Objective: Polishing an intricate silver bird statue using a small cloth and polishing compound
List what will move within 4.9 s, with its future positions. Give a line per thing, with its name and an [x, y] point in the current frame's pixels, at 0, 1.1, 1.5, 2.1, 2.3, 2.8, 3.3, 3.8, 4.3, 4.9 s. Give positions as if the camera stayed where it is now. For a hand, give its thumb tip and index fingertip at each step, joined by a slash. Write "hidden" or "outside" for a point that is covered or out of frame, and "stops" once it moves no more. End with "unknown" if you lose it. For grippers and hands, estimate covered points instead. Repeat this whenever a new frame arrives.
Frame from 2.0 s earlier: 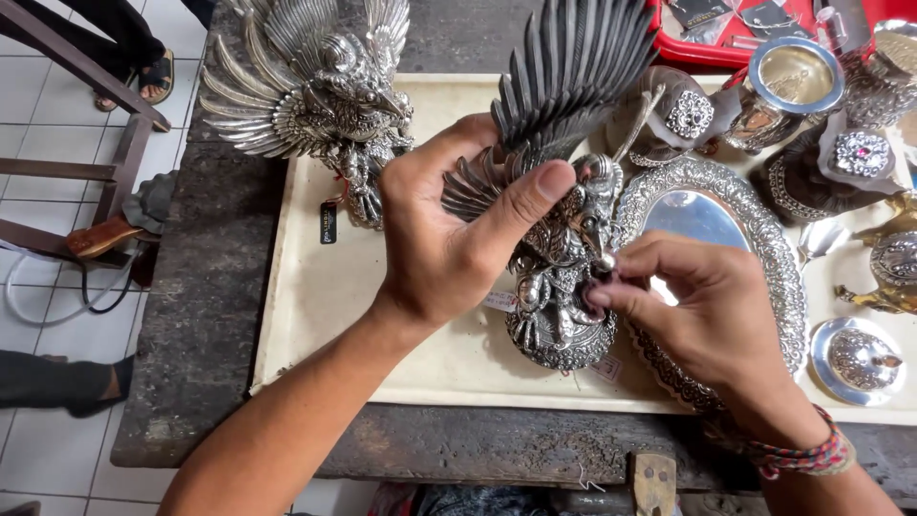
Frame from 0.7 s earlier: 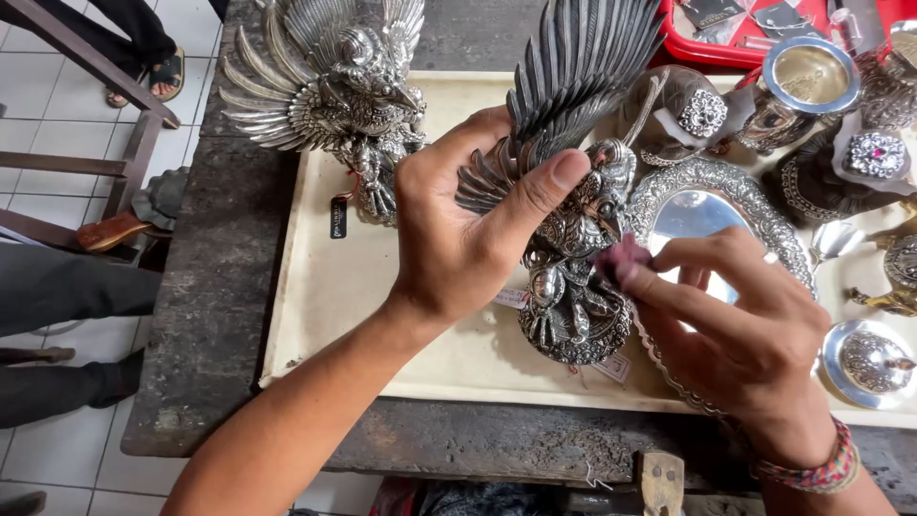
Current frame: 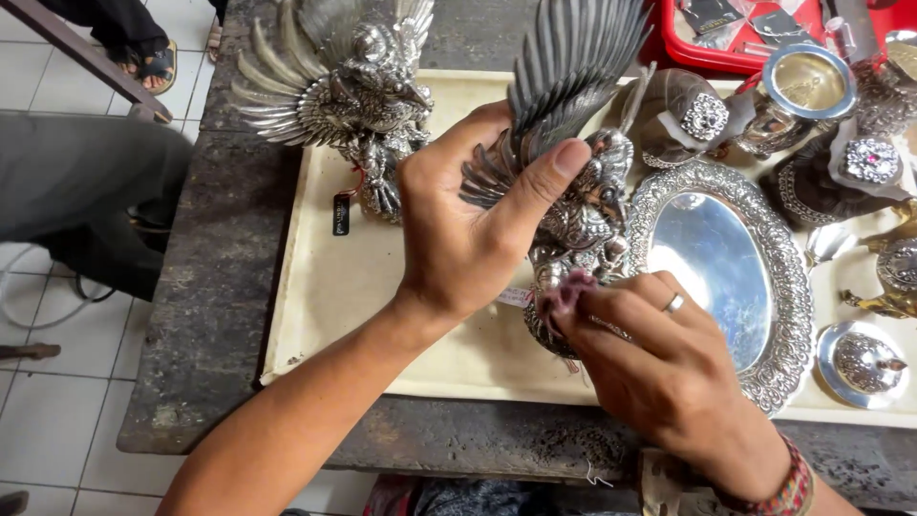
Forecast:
silver winged bird statue: [579, 198] [602, 209] [576, 192] [589, 202] [588, 203] [575, 198] [569, 192] [583, 205] [579, 196] [570, 192]
small maroon polishing cloth: [567, 295] [670, 190] [632, 196] [637, 215] [638, 209] [631, 185] [583, 224] [646, 229] [618, 187] [675, 170]
left hand: [574, 148]/[570, 117] [599, 171]/[595, 136] [568, 154]/[570, 121] [585, 155]/[573, 153] [581, 163]/[578, 138] [575, 145]/[565, 121] [563, 136]/[553, 135] [577, 149]/[572, 128] [560, 161]/[575, 104] [559, 162]/[564, 121]
right hand: [562, 326]/[561, 324] [670, 219]/[685, 189] [614, 225]/[630, 177] [623, 233]/[632, 226] [630, 211]/[630, 212] [630, 221]/[622, 202] [579, 241]/[576, 241] [649, 231]/[655, 239] [637, 187]/[641, 205] [658, 186]/[692, 174]

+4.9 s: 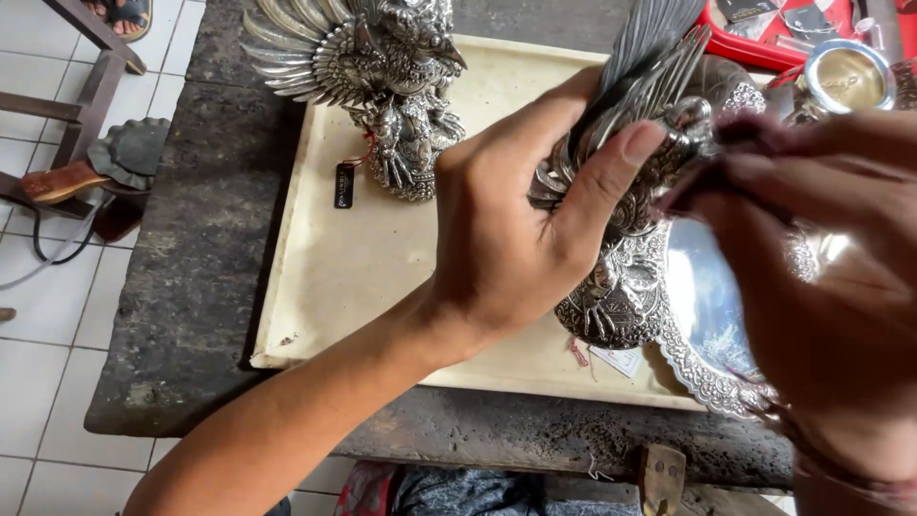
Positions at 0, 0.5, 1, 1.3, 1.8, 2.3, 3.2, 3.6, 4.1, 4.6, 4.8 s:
silver winged bird statue: [638, 175] [658, 171] [674, 177] [695, 190] [694, 186] [686, 195] [666, 196] [662, 202] [661, 196] [663, 187] [657, 192]
small maroon polishing cloth: [728, 161] [748, 168] [750, 179] [789, 233] [781, 223] [887, 310] [817, 196] [765, 178] [753, 120] [727, 121] [732, 133]
left hand: [639, 139]/[633, 94] [663, 177]/[655, 108] [669, 182]/[657, 114] [709, 229]/[681, 145] [712, 232]/[666, 133] [705, 220]/[673, 127] [665, 177]/[648, 110] [665, 157]/[659, 101] [660, 146]/[651, 113] [655, 123]/[591, 164] [651, 126]/[576, 172]
right hand: [704, 177]/[749, 166] [699, 196]/[770, 219] [711, 223]/[786, 221] [768, 277]/[770, 223] [739, 240]/[751, 265] [869, 367]/[871, 337] [827, 234]/[804, 217] [760, 227]/[767, 224] [706, 175]/[722, 166] [699, 189]/[722, 144] [713, 174]/[728, 161]

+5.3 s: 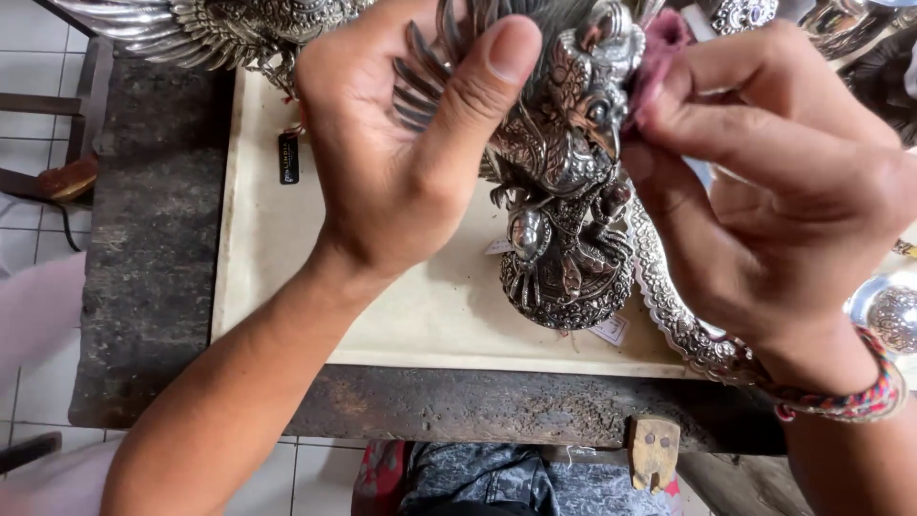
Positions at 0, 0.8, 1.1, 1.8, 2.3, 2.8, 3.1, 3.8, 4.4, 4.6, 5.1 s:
silver winged bird statue: [562, 140] [543, 132] [542, 129] [501, 138] [526, 137] [529, 134] [523, 145] [529, 143] [528, 140] [546, 144] [539, 140]
small maroon polishing cloth: [656, 64] [630, 103] [641, 86] [556, 236] [541, 233] [561, 221] [564, 250] [574, 241] [551, 274] [584, 228] [581, 251]
left hand: [521, 34]/[477, 107] [498, 15]/[446, 100] [497, 13]/[448, 100] [456, 41]/[483, 71] [475, 42]/[485, 80] [495, 57]/[496, 20] [488, 54]/[496, 35] [482, 44]/[488, 53] [514, 57]/outside [539, 69]/outside [523, 58]/[507, 6]
right hand: [630, 130]/[646, 96] [621, 150]/[601, 132] [623, 123]/[626, 119] [567, 269]/[553, 260] [530, 275]/[525, 260] [553, 264]/[571, 244] [565, 263]/[582, 274] [560, 267]/[553, 258] [548, 283]/[558, 292] [548, 257]/[572, 254] [554, 273]/[589, 270]

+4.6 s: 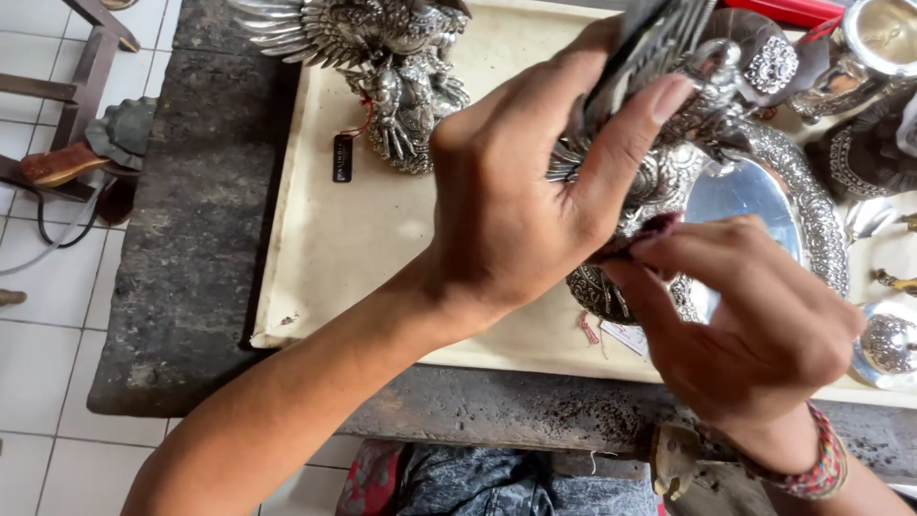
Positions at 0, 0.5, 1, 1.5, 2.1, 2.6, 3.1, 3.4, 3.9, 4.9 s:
silver winged bird statue: [659, 152] [655, 147] [652, 156] [695, 163] [682, 168] [698, 174] [689, 173] [692, 170] [680, 160] [623, 186]
small maroon polishing cloth: [648, 235] [639, 256] [689, 280] [630, 321] [634, 323] [637, 330] [632, 320] [630, 327] [665, 289] [651, 358]
left hand: [666, 89]/[644, 19] [662, 78]/[641, 36] [668, 89]/[644, 30] [727, 144]/[674, 59] [715, 124]/[671, 59] [725, 133]/[687, 64] [697, 119]/[663, 56] [692, 117]/[668, 51] [697, 100]/[670, 77] [617, 61]/[598, 110]
right hand: [610, 259]/[635, 258] [611, 275]/[647, 273] [670, 304]/[680, 238] [637, 324]/[624, 323] [662, 350]/[631, 332] [663, 369]/[640, 347] [655, 347]/[630, 335] [650, 354]/[631, 343] [677, 318]/[659, 313] [688, 412]/[661, 373]

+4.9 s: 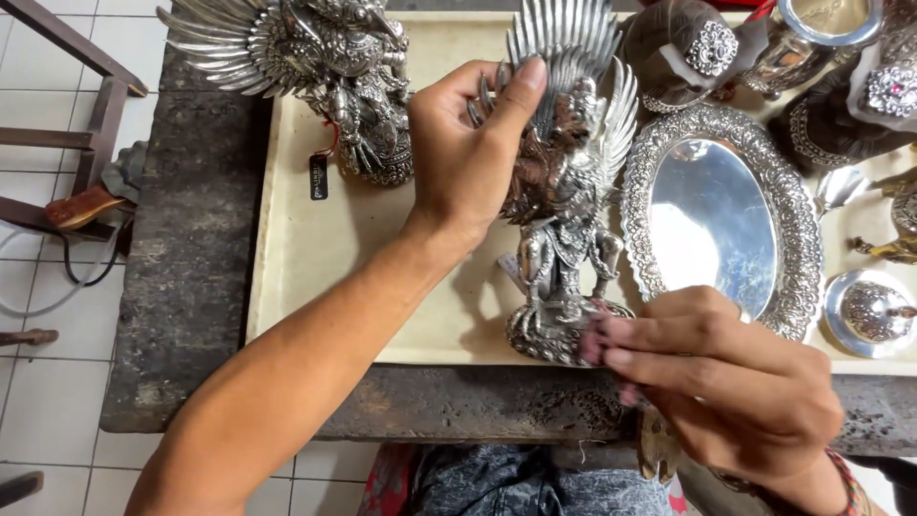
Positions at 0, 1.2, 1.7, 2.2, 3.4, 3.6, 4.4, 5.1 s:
silver winged bird statue: [565, 183] [559, 193] [559, 195] [567, 192] [603, 203] [618, 197] [620, 155] [614, 186]
small maroon polishing cloth: [602, 344] [578, 360] [602, 364] [587, 352] [676, 327] [700, 318] [596, 306] [713, 265]
left hand: [538, 70]/[533, 116] [532, 70]/[511, 127] [529, 75]/[522, 118] [540, 70]/[528, 115] [569, 89]/[564, 73] [543, 83]/[543, 68] [612, 235]/[621, 177] [603, 274]/[655, 246]
right hand: [638, 393]/[612, 357] [607, 389]/[569, 366] [620, 399]/[600, 374] [617, 386]/[591, 361] [629, 309]/[667, 324] [647, 294]/[690, 312] [599, 310]/[609, 324] [699, 288]/[737, 242]

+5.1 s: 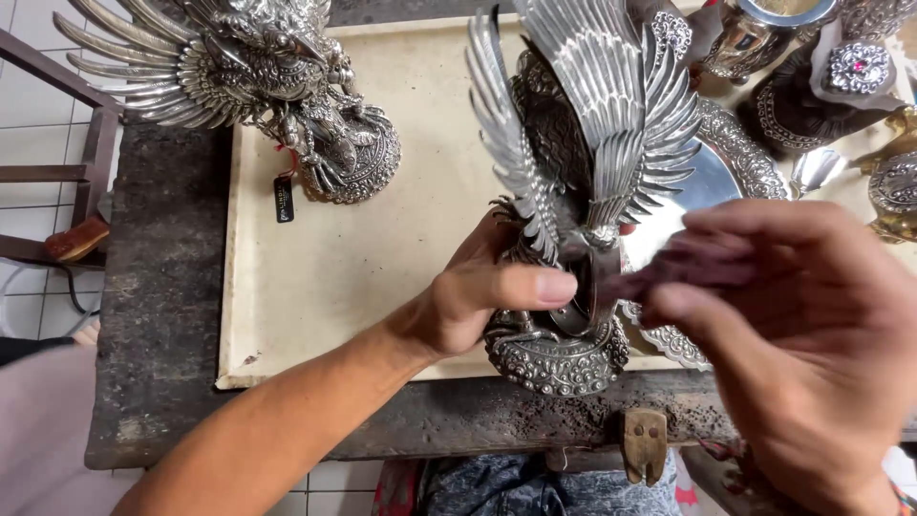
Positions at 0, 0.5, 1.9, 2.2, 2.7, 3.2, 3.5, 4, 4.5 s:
silver winged bird statue: [570, 193] [563, 199] [567, 214] [567, 211] [553, 176] [546, 187] [561, 200] [540, 198] [544, 193]
small maroon polishing cloth: [681, 268] [598, 283] [563, 361] [561, 282] [544, 296] [542, 294] [588, 290] [558, 196] [564, 174]
left hand: [561, 288]/[620, 251] [528, 254]/[623, 258] [494, 240]/[591, 293] [485, 280]/[616, 220] [544, 216]/[559, 267] [518, 232]/[531, 257] [549, 266]/[548, 282] [542, 254]/[551, 277] [552, 232]/[538, 269]
right hand: [668, 293]/[704, 243] [590, 292]/[623, 258] [557, 352]/[576, 348] [579, 286]/[583, 292] [578, 288]/[565, 285] [559, 299]/[560, 297] [625, 282]/[608, 276] [573, 187]/[576, 192] [569, 179]/[571, 174]

